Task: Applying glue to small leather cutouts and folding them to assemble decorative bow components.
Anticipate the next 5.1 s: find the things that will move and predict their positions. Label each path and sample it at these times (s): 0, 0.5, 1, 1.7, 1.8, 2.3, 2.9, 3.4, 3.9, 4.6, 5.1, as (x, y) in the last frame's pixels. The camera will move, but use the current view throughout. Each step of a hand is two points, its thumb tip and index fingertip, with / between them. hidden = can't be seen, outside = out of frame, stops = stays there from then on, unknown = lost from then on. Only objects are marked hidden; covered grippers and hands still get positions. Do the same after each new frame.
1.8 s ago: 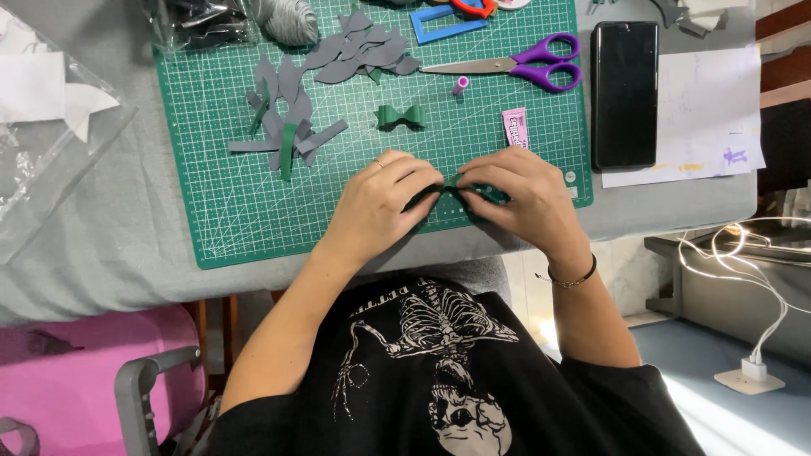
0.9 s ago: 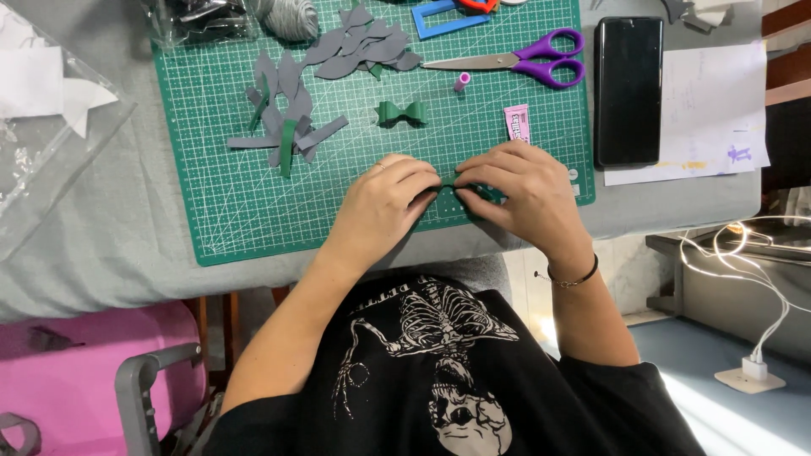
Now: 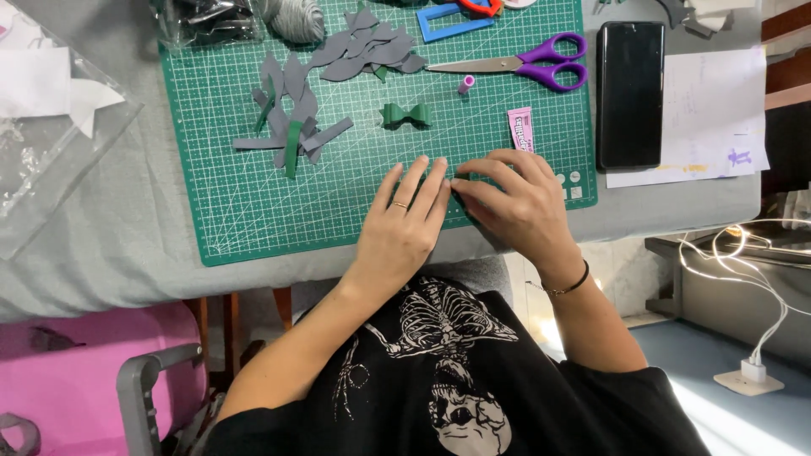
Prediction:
left hand: (443, 195)/(449, 183) (433, 203)/(447, 177) (433, 207)/(447, 180) (435, 208)/(447, 183) (435, 207)/(448, 184) (433, 210)/(447, 183) stops

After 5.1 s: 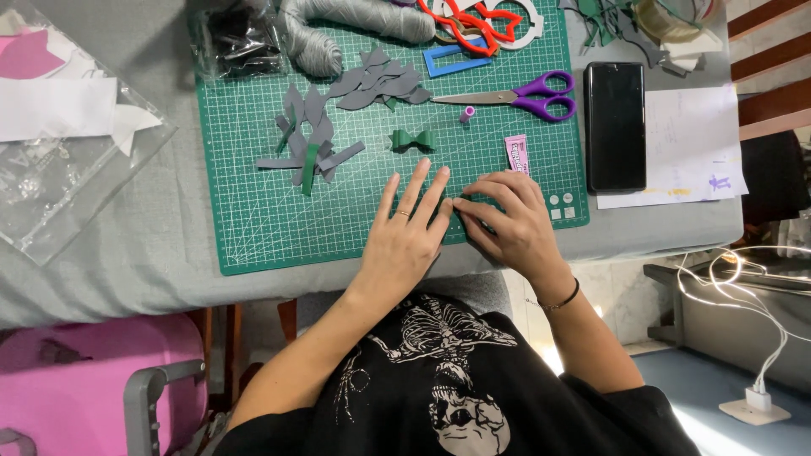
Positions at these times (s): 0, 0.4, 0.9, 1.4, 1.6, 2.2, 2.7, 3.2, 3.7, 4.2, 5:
green leather bow: hidden hidden hidden hidden hidden hidden (450, 201) (443, 199) (410, 153) (412, 145) (412, 145)
left hand: (436, 230)/(449, 201) (437, 229)/(450, 202) (435, 231)/(449, 202) (434, 232)/(448, 203) (434, 232)/(449, 202) (436, 229)/(447, 199) (347, 229)/(357, 221) (352, 227)/(362, 223) (351, 228)/(363, 225) stops
right hand: (461, 210)/(455, 203) (461, 211)/(455, 203) (461, 210)/(453, 203) (460, 210)/(452, 202) (461, 210)/(454, 202) (459, 209)/(454, 205) (468, 201)/(470, 188) (449, 196)/(447, 184) (419, 155)/(415, 134) (423, 110)/(427, 102) (410, 65)/(414, 71)

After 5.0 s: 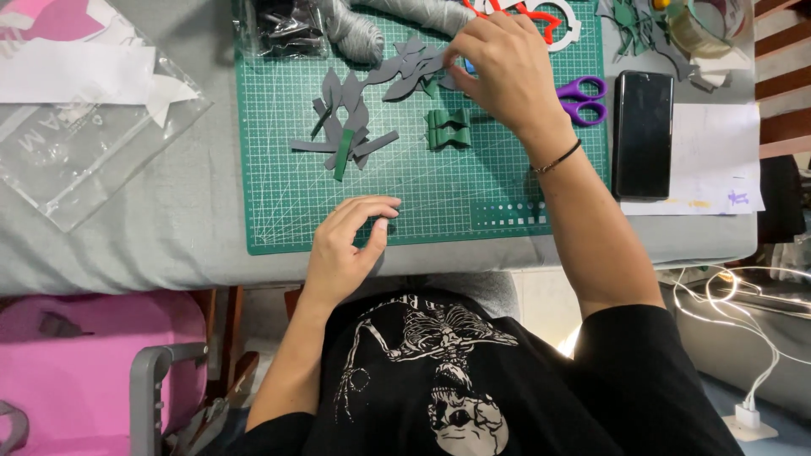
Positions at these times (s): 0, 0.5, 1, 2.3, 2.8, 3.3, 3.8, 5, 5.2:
flat green bow-tail cutout: hidden hidden hidden (411, 39) (442, 181) (447, 175) (438, 175) (426, 178) (426, 178)
gray-backed double-leaf leather cutout: hidden hidden hidden hidden hidden hidden (439, 67) (477, 198) (477, 198)
left hand: (385, 220)/(395, 219) (386, 221)/(395, 218) (385, 221)/(395, 219) (384, 221)/(395, 219) (393, 220)/(401, 217) (439, 232)/(439, 179) (433, 226)/(428, 180) (475, 244)/(475, 204) (457, 163)/(454, 147)
right hand: (449, 59)/(453, 65) (441, 68)/(449, 68) (437, 42)/(436, 39) (431, 37)/(433, 32) (464, 180)/(455, 183) (474, 178)/(462, 179) (439, 78)/(445, 64) (528, 178)/(558, 155) (530, 182)/(564, 150)

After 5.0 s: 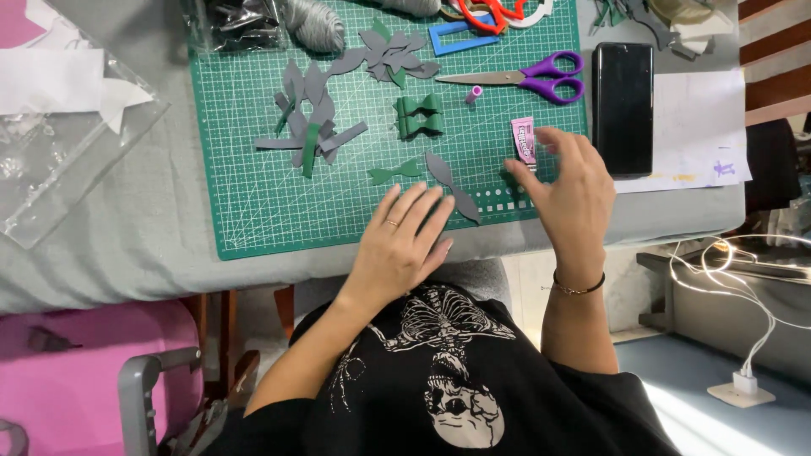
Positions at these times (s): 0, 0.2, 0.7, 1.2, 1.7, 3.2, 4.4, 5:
green leather bow: (421, 125) (421, 125) (429, 104) (417, 102) stops
green leather bow: (419, 105) (419, 105) (428, 86) (416, 82) stops
gray-backed double-leaf leather cutout: (452, 187) (452, 187) (452, 187) (450, 183) (460, 180) (462, 172) stops
pink glue tube: (525, 143) (525, 143) (525, 143) (532, 137) (552, 152) (541, 180) (509, 180) (509, 181)
left hand: (454, 236)/(452, 195) (431, 153)/(426, 136) (415, 110)/(413, 103) (454, 211)/(461, 192) (445, 224)/(465, 190) (462, 195)/(465, 191) (441, 218)/(464, 207) (440, 218)/(463, 207)
right hand: (506, 163)/(535, 138) (509, 167)/(542, 132) (506, 163)/(531, 143) (526, 143)/(536, 136) (567, 150)/(565, 138) (530, 181)/(531, 176) (496, 185)/(505, 181) (496, 187)/(506, 183)

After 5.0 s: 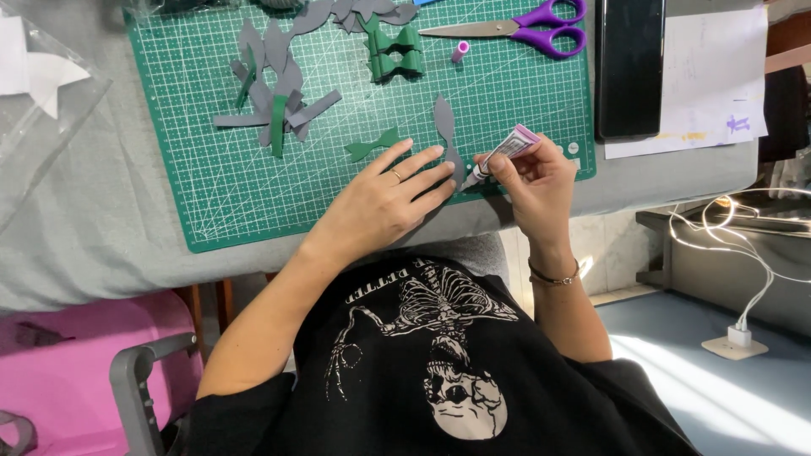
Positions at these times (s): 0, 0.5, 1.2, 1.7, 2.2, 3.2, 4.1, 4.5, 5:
gray-backed double-leaf leather cutout: (450, 143) (449, 144) (448, 142) (451, 147) (452, 163) (448, 163) (444, 154) stops
pink glue tube: (504, 152) (504, 153) (540, 111) (534, 101) stops
left hand: (430, 196)/(454, 183) (430, 196)/(454, 183) (436, 163)/(438, 176) (449, 172)/(453, 170) (454, 186)/(450, 184) (452, 207)/(455, 186) stops
right hand: (490, 159)/(501, 153) (490, 157)/(501, 153) (537, 108)/(541, 90) (489, 164)/(492, 150) (468, 173)/(472, 172) (461, 167)/(468, 174) (461, 170)/(470, 172) (470, 170)/(476, 170) (468, 184)/(464, 181)

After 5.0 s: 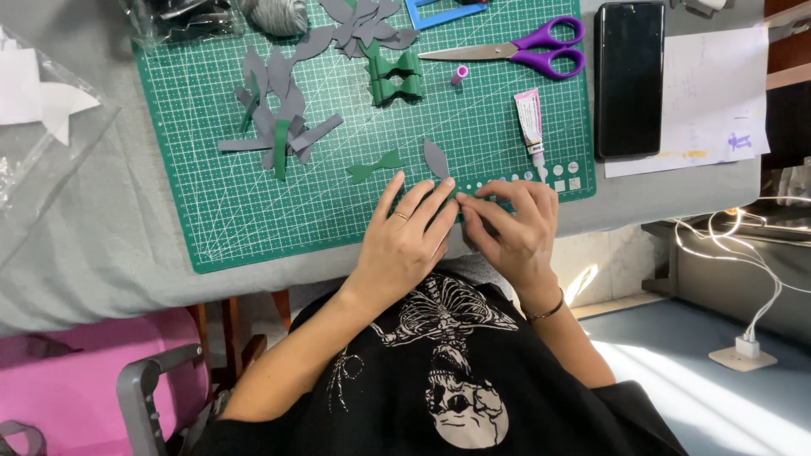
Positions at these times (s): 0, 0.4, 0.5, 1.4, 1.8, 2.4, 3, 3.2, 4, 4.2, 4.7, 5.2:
left hand: (447, 222)/(456, 202) (448, 223)/(456, 202) (448, 223)/(455, 202) (449, 223)/(456, 203) (449, 223)/(456, 202) (449, 223)/(456, 202) (448, 222)/(456, 201) (449, 222)/(456, 203) (466, 237)/(463, 179) (463, 231)/(439, 154) (410, 172)/(424, 160) (438, 230)/(441, 199)
right hand: (465, 203)/(462, 200) (464, 204)/(460, 199) (464, 204)/(460, 200) (464, 203)/(460, 200) (464, 203)/(461, 199) (464, 203)/(462, 199) (464, 203)/(462, 201) (464, 203)/(462, 201) (452, 203)/(459, 199) (450, 202)/(458, 200) (465, 189)/(474, 182) (489, 131)/(496, 120)

